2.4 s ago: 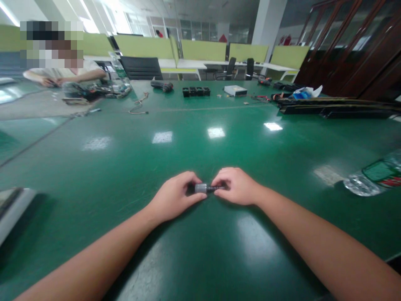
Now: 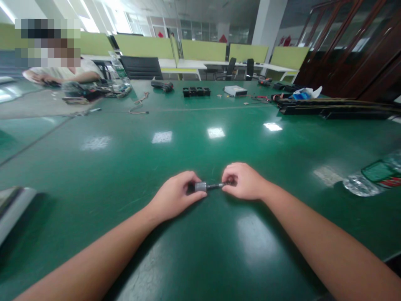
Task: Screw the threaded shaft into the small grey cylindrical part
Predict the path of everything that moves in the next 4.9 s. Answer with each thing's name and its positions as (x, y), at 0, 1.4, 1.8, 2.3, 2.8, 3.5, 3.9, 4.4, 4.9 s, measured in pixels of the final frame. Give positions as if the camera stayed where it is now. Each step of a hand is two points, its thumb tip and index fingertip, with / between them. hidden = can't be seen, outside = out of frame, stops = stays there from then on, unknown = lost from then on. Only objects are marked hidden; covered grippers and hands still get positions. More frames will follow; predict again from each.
right hand: (225, 188)/(225, 186) (216, 194)/(208, 184) (212, 194)/(209, 189) (213, 193)/(211, 189) (215, 193)/(212, 190) (215, 192)/(215, 189) (216, 192)/(215, 189) (217, 192)/(216, 189) (219, 191)/(219, 188)

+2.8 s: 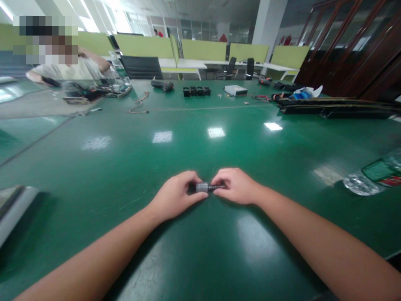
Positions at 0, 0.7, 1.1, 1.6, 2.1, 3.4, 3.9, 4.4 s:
right hand: (215, 192)/(212, 189) (216, 191)/(215, 188) (217, 191)/(216, 188) (217, 191)/(217, 188) (220, 191)/(219, 187) (230, 185)/(228, 184) (226, 188)/(225, 186) (221, 193)/(210, 179)

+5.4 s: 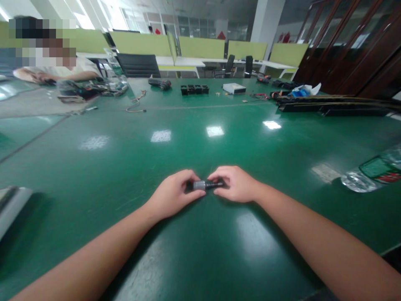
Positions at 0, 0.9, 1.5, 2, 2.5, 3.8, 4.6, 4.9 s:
right hand: (217, 192)/(208, 183) (209, 189)/(206, 187) (212, 189)/(209, 187) (213, 190)/(211, 187) (216, 189)/(214, 185) (223, 186)/(221, 184) (226, 184)/(224, 182) (224, 186)/(221, 183)

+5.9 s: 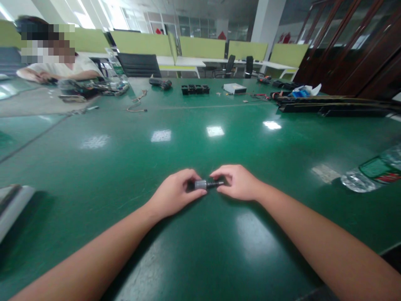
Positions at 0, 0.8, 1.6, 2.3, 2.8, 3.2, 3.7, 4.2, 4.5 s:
right hand: (219, 189)/(210, 179) (218, 189)/(210, 181) (225, 169)/(217, 166) (211, 193)/(207, 185) (210, 191)/(207, 187) (209, 190)/(207, 186) (209, 189)/(208, 187) (212, 189)/(210, 187) (213, 189)/(211, 187)

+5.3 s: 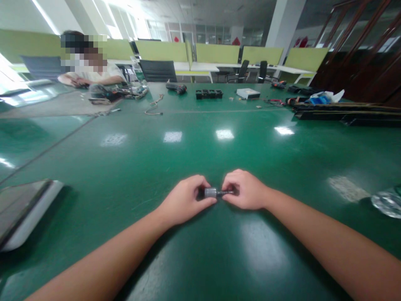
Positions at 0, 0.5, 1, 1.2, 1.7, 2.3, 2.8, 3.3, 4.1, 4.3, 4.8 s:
right hand: (226, 197)/(226, 195) (228, 197)/(229, 194) (230, 196)/(232, 194) (230, 197)/(232, 195) (234, 195)/(234, 193) (240, 191)/(239, 190) (232, 194)/(233, 193) (229, 198)/(217, 182) (223, 198)/(218, 193) stops

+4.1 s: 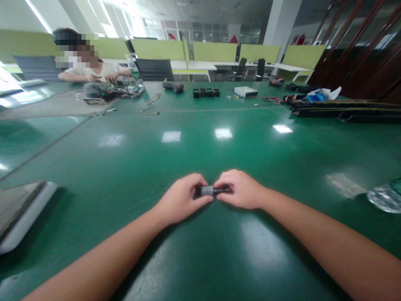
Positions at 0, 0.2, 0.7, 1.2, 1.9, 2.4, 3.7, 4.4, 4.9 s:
right hand: (220, 197)/(214, 192) (217, 197)/(214, 193) (218, 196)/(216, 194) (221, 196)/(218, 195) (223, 196)/(220, 193) (222, 196)/(222, 193) (228, 194)/(229, 191) (233, 192)/(232, 190) (235, 190)/(234, 189)

